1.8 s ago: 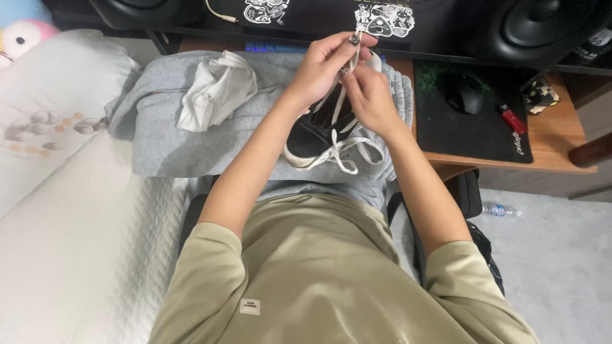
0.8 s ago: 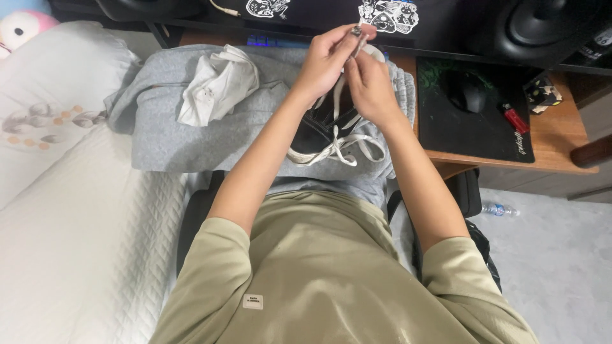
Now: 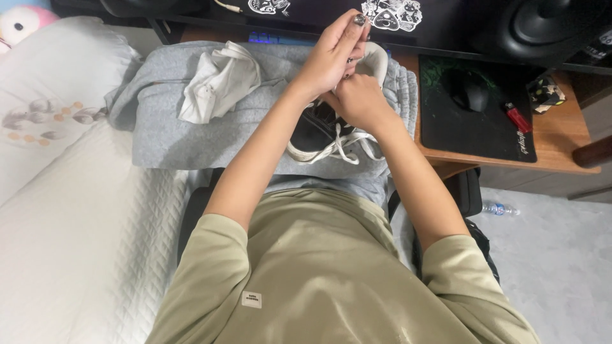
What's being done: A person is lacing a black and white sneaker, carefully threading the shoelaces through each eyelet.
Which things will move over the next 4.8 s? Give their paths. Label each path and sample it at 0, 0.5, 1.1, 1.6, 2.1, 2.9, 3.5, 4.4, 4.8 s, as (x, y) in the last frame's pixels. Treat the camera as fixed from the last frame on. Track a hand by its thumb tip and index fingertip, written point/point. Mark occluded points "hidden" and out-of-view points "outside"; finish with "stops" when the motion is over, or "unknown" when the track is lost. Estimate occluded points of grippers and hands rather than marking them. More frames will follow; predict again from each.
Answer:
black and white sneaker: (330, 117) (330, 117) (332, 109) (335, 108) (334, 108) (334, 106) (339, 103) stops
white shoelace: (338, 139) (332, 75) (321, 74) (348, 47) (334, 79) (334, 77) (330, 84) (272, 99) (320, 104)
left hand: (362, 21)/(367, 39) (333, 99)/(349, 58) (341, 140)/(323, 71) (341, 139)/(330, 74) (293, 121)/(297, 116) (252, 110)/(248, 80) (282, 68)/(291, 49) (348, 145)/(311, 91) (348, 129)/(314, 93)
right hand: (320, 91)/(341, 95) (338, 92)/(336, 89) (341, 73)/(337, 71) (378, 20)/(368, 27) (353, 75)/(346, 66) (373, 57)/(364, 51) (376, 50)/(370, 61) (341, 110)/(331, 100) (344, 104)/(339, 107)

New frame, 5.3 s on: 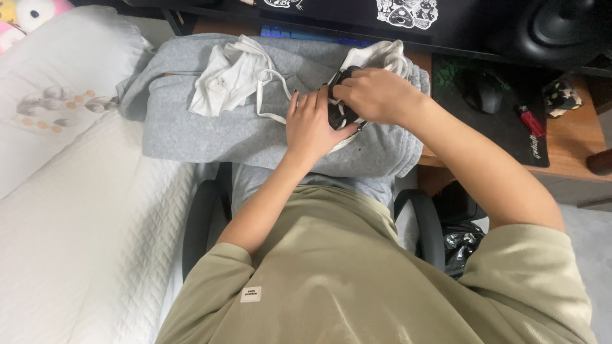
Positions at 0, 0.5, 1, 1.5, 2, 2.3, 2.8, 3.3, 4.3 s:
white shoelace: (337, 103) (339, 101) (371, 69) (338, 91) (337, 91) (337, 90) (341, 97) (339, 98) (338, 92)
right hand: (345, 98)/(351, 100) (341, 96)/(355, 102) (410, 29)/(423, 42) (352, 109)/(334, 88) (355, 103)/(340, 88) (354, 104)/(340, 90) (351, 106)/(335, 92) (344, 94)/(351, 89) (349, 105)/(338, 93)

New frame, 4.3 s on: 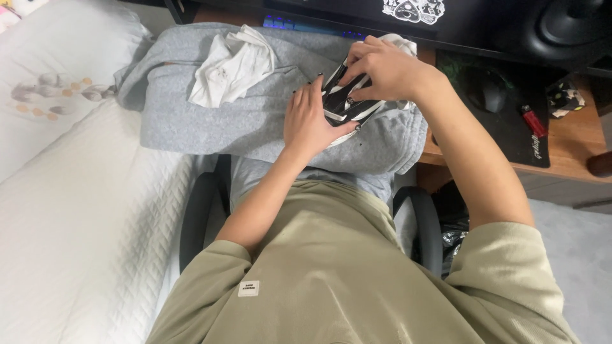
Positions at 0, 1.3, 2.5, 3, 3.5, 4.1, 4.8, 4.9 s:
black and white sneaker: (353, 90) (354, 83) (338, 100) stops
white shoelace: (342, 86) (375, 63) (393, 46) (399, 46) (386, 48) (365, 42) (339, 10) (339, 11)
left hand: (356, 124)/(320, 78) (337, 136)/(321, 69) (327, 73)/(331, 71) (324, 56)/(326, 49) (321, 44)/(323, 39) outside/(329, 6) (302, 15)/(306, 13) (294, 22)/(297, 22)
right hand: (353, 100)/(342, 86) (392, 56)/(389, 52) (425, 15)/(431, 12) (448, 18)/(442, 23) (435, 17)/(429, 8) (417, 39)/(416, 28) (371, 7)/(371, 34) (382, 7)/(380, 35)

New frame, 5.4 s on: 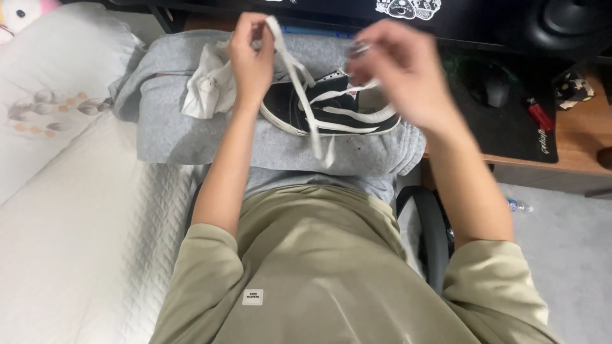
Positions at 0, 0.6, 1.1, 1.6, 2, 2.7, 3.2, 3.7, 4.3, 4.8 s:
white shoelace: (295, 78) (313, 32) (312, 48) (302, 100) (305, 84) (297, 60) (302, 95) (309, 97) stops
left hand: (270, 27)/(275, 24) (277, 0)/(281, 3) (259, 22)/(261, 31) (272, 63)/(267, 37) (326, 127)/(324, 98) (262, 26)/(251, 41) (291, 114)/(291, 107) (312, 116)/(311, 111) (314, 114)/(308, 111) (311, 114)/(307, 115)
right hand: (359, 51)/(353, 55) (340, 68)/(333, 89) (370, 97)/(360, 102) (332, 101)/(322, 99) (325, 91)/(319, 81) (326, 102)/(328, 96) (313, 105)/(321, 102) (311, 111)/(314, 109) (309, 118)/(313, 117) (307, 115)/(313, 112)

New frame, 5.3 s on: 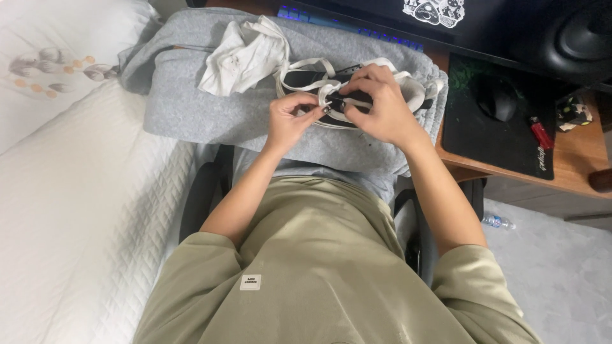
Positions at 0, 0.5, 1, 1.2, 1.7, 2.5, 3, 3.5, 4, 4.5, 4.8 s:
left hand: (326, 108)/(321, 104) (330, 111)/(326, 108) (331, 112)/(329, 111) (331, 110)/(330, 109) (330, 110)/(327, 109) (332, 108)/(328, 105) (332, 108)/(326, 111) (331, 109)/(328, 103) (335, 114)/(334, 107) (319, 102)/(316, 97) (316, 102)/(313, 100)
right hand: (346, 105)/(344, 94) (350, 107)/(341, 101) (361, 90)/(345, 100) (355, 94)/(343, 101) (350, 101)/(341, 100) (347, 103)/(340, 101) (345, 100)/(336, 94) (341, 99)/(340, 99) (358, 73)/(356, 67) (364, 69)/(359, 67) (372, 58)/(367, 54)

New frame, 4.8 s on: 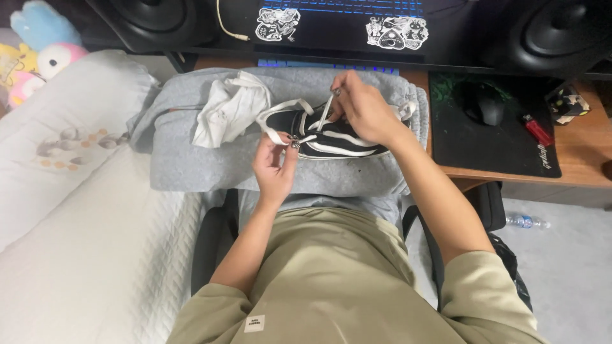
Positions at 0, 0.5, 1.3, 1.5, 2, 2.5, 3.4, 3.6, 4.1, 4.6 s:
white shoelace: (302, 129) (297, 161) (309, 136) (326, 112) (317, 131) (315, 123) (320, 124) (330, 120) (310, 122) (330, 116)
left hand: (294, 143)/(290, 142) (288, 184)/(280, 192) (295, 132)/(296, 115) (296, 136)/(299, 125) (294, 123)/(294, 121) (303, 134)/(295, 114) (306, 148)/(303, 133) (306, 143)/(302, 131) (310, 147)/(302, 133) (309, 150)/(304, 136)
right hand: (339, 94)/(334, 92) (330, 110)/(329, 96) (333, 95)/(323, 99) (371, 47)/(358, 50) (338, 90)/(353, 77) (331, 100)/(336, 100) (342, 85)/(339, 83) (359, 78)/(358, 76) (324, 110)/(323, 112) (357, 83)/(350, 84)

